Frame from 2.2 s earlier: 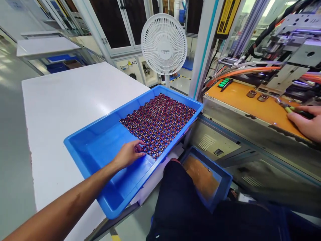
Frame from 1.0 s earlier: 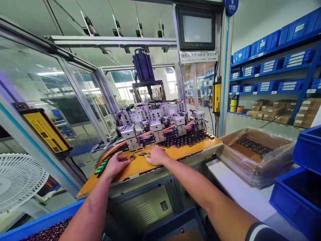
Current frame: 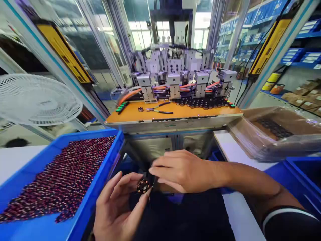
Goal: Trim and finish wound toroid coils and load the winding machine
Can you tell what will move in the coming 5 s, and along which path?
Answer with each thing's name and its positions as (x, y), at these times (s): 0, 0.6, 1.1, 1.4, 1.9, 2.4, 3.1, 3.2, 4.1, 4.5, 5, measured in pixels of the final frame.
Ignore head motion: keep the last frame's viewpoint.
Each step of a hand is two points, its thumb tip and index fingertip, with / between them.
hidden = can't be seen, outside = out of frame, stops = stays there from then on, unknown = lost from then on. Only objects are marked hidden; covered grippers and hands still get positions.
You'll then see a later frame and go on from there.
copper-wound toroid coil: (144, 186) (169, 198) (171, 195) (171, 197) (172, 199) (180, 210) (177, 208) (177, 208) (178, 209) (177, 210) (178, 202)
left hand: (144, 194)/(118, 173) (166, 208)/(149, 185) (169, 202)/(154, 177) (170, 201)/(167, 187) (171, 207)/(170, 192) (177, 217)/(178, 199) (176, 215)/(176, 199) (174, 217)/(175, 200) (178, 223)/(181, 204) (177, 222)/(181, 205) (182, 210)/(181, 196)
right hand: (159, 179)/(153, 176) (174, 210)/(177, 191) (178, 198)/(182, 193) (181, 195)/(186, 197) (178, 199)/(185, 196) (178, 201)/(176, 193) (180, 199)/(181, 203) (181, 199)/(182, 205) (191, 201)/(185, 200) (186, 212)/(185, 211) (185, 196)/(184, 199)

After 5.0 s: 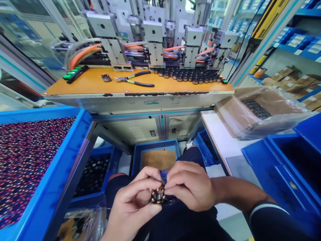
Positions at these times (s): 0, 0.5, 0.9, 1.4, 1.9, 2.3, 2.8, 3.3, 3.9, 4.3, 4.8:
copper-wound toroid coil: (158, 196) (159, 179) (163, 196) (163, 189) (157, 189) (156, 201) (154, 184) (158, 174) (155, 176) (156, 178) (162, 173)
left hand: (163, 205)/(162, 189) (159, 189)/(158, 179) (140, 212)/(150, 180) (162, 221)/(147, 202) (157, 206)/(157, 191) (139, 205)/(161, 189) (146, 208)/(138, 185) (160, 183)/(155, 173) (156, 181)/(148, 177) (146, 179)/(146, 174) (164, 183)/(159, 167)
right hand: (166, 190)/(166, 192) (168, 180)/(168, 182) (171, 193)/(170, 193) (177, 178)/(172, 184) (171, 190)/(169, 192) (168, 197)/(167, 199) (164, 176)/(167, 182) (170, 172)/(172, 178) (157, 186)/(167, 185) (158, 193)/(154, 179) (167, 174)/(166, 171)

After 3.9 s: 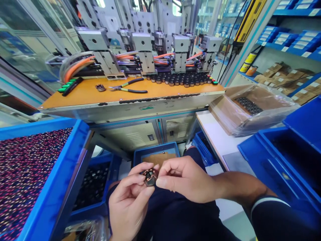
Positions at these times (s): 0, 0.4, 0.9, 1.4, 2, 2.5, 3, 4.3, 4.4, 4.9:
copper-wound toroid coil: (150, 177) (151, 179) (157, 174) (153, 175) (151, 169) (129, 182) (74, 194) (127, 181) (129, 181) (130, 183)
green and black cutting pliers: (125, 88) (125, 88) (125, 88) (125, 88) (125, 88) (125, 88) (122, 86) (161, 189) (162, 190) (165, 184)
left hand: (152, 183)/(144, 179) (141, 181)/(141, 176) (160, 184)/(154, 169) (154, 181)/(154, 173) (146, 185)/(150, 177) (130, 191)/(133, 185) (80, 204)/(80, 200) (128, 192)/(129, 186) (128, 193)/(130, 186) (128, 193)/(130, 189)
right hand: (151, 186)/(162, 185) (153, 193)/(149, 181) (162, 175)/(160, 172) (158, 180)/(160, 182) (161, 178)/(155, 176) (137, 147)/(144, 146) (120, 93)/(127, 88) (173, 210)/(145, 190) (173, 210)/(147, 193) (177, 201)/(159, 199)

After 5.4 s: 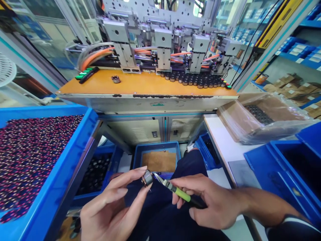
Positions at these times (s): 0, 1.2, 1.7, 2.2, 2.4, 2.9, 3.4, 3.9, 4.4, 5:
copper-wound toroid coil: (147, 178) (130, 177) outside outside outside hidden hidden hidden hidden hidden
copper-wound toroid coil: (116, 79) (116, 79) (116, 79) (116, 79) (116, 79) (116, 79) (110, 77) (111, 168) (142, 184) (147, 190)
green and black cutting pliers: (176, 189) (165, 116) (147, 79) (149, 79) (148, 78) (147, 79) (144, 79) (146, 82) stops
left hand: (144, 189)/(128, 190) (129, 177)/(132, 170) outside outside outside outside (120, 72)/(113, 67) (116, 172)/(68, 149) (145, 188)/(111, 165) (148, 193)/(124, 164)
right hand: (193, 216)/(164, 180) (168, 127)/(156, 108) (145, 83)/(151, 80) (146, 83)/(151, 80) (146, 83)/(151, 79) (144, 83)/(149, 82) (142, 84)/(145, 81) (127, 155)/(125, 141) (168, 227)/(168, 227) (161, 196)/(166, 190)

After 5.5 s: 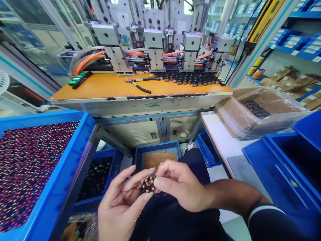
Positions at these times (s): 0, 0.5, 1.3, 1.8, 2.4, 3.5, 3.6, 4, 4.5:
copper-wound toroid coil: (149, 184) (151, 183) (153, 188) (164, 198) (157, 194) (154, 202) (151, 203) (156, 206) (160, 198)
left hand: (150, 187)/(135, 167) (146, 191)/(146, 174) (154, 192)/(152, 179) (165, 202)/(166, 185) (158, 201)/(157, 186) (159, 214)/(156, 191) (156, 218)/(155, 193) (163, 221)/(164, 198) (169, 205)/(165, 190)
right hand: (152, 184)/(158, 183) (156, 181)/(161, 171) (158, 191)/(166, 183) (154, 196)/(156, 190) (161, 192)/(164, 187) (168, 203)/(170, 206) (170, 198)/(171, 193) (167, 209)/(163, 200) (171, 193)/(169, 193)

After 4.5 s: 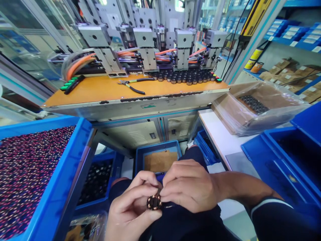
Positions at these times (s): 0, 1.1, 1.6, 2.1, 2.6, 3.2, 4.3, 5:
copper-wound toroid coil: (154, 202) (155, 195) (150, 186) (152, 181) (157, 192) (160, 189) (146, 180) (157, 170)
left hand: (162, 209)/(158, 194) (145, 192)/(161, 196) (149, 216)/(132, 208) (151, 187)/(153, 178) (134, 188)/(166, 178) (118, 198)/(143, 170) (149, 188)/(139, 185) (159, 184)/(149, 169)
right hand: (162, 199)/(162, 197) (164, 198)/(162, 196) (160, 180)/(159, 181) (161, 185)/(162, 184) (165, 191)/(162, 191) (164, 183)/(163, 186) (147, 198)/(160, 189) (162, 169)/(158, 165)

